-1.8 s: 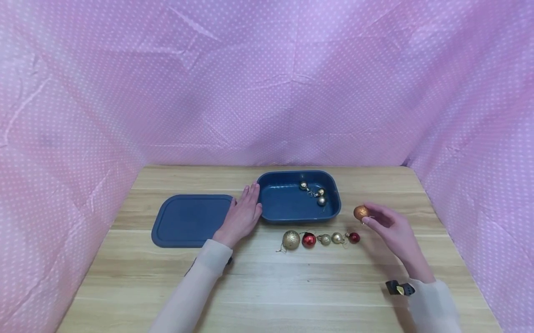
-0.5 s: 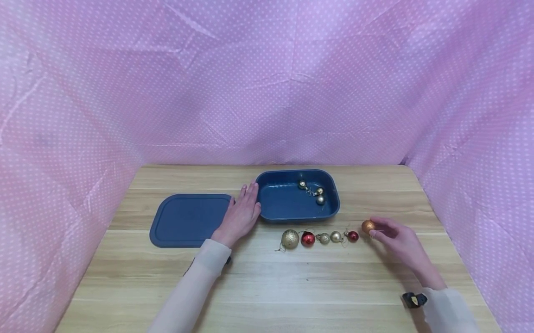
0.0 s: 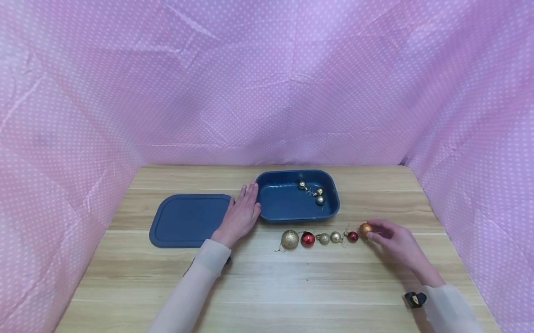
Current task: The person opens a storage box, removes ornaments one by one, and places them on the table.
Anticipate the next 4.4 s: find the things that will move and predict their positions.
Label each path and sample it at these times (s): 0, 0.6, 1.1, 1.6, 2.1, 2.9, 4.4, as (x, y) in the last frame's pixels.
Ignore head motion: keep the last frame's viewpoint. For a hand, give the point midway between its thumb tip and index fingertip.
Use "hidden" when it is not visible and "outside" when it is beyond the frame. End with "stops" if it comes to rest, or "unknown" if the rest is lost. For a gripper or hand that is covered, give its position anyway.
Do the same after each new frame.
orange ball ornament: (365, 229) (366, 232) (374, 236) (381, 241) stops
right hand: (368, 231) (368, 232) (371, 220) (356, 205) (321, 192) (302, 186) (298, 192)

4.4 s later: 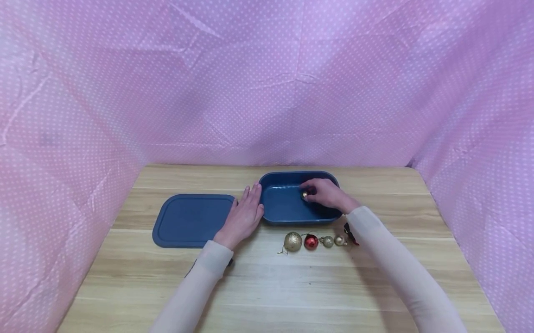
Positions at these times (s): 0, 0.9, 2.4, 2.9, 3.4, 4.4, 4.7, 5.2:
small shiny gold ornament: (305, 195) (306, 194) (321, 188) (329, 194) (342, 200) (359, 212) (361, 214) (366, 218)
right hand: (302, 193) (304, 193) (321, 188) (330, 194) (343, 201) (361, 212) (363, 216) (369, 219)

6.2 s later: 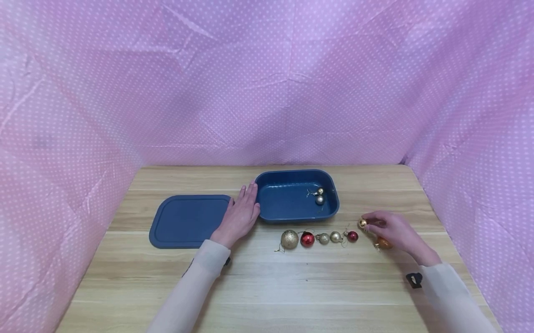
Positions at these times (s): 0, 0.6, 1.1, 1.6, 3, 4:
right hand: (364, 225) (363, 225) (365, 212) (352, 202) (336, 195) (336, 198)

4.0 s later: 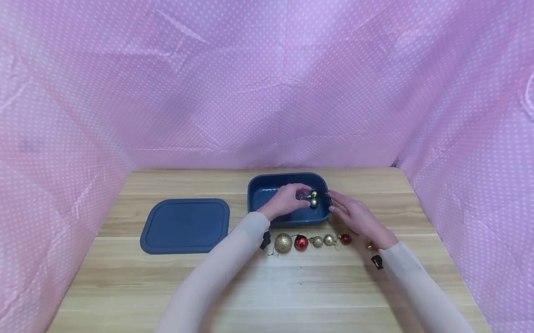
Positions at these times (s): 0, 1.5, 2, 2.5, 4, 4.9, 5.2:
small matte champagne ornament: (313, 203) (314, 203) (316, 205) (314, 196) (289, 199) (264, 229) (260, 239)
left hand: (310, 197) (317, 206) (318, 206) (315, 196) (288, 199) (264, 231) (261, 242)

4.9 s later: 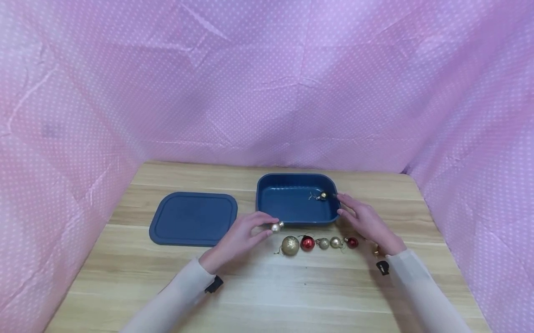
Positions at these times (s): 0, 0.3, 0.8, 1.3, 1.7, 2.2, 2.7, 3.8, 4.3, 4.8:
small matte champagne ornament: (275, 228) (271, 236) (272, 243) (269, 245) (270, 245) (274, 232) stops
left hand: (274, 229) (270, 239) (271, 245) (270, 248) (269, 247) (265, 241) (261, 222) (264, 202) unknown
right hand: (338, 203) (337, 203) (338, 204) (338, 203) (338, 203) (338, 203) (338, 203) (335, 197) (314, 194) (310, 190)

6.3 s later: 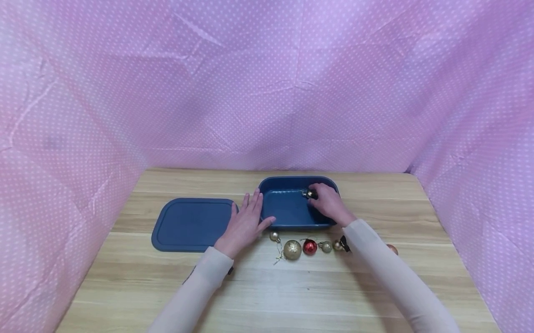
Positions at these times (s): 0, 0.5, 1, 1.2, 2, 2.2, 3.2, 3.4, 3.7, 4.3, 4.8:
small shiny gold ornament: (310, 194) (308, 196) (308, 195) (309, 194) (318, 198) (320, 199) (325, 218) (324, 226) (323, 231) (320, 249) (313, 262)
right hand: (308, 195) (307, 197) (308, 196) (309, 195) (319, 199) (321, 201) (325, 219) (324, 228) (324, 234) (321, 253) (313, 268)

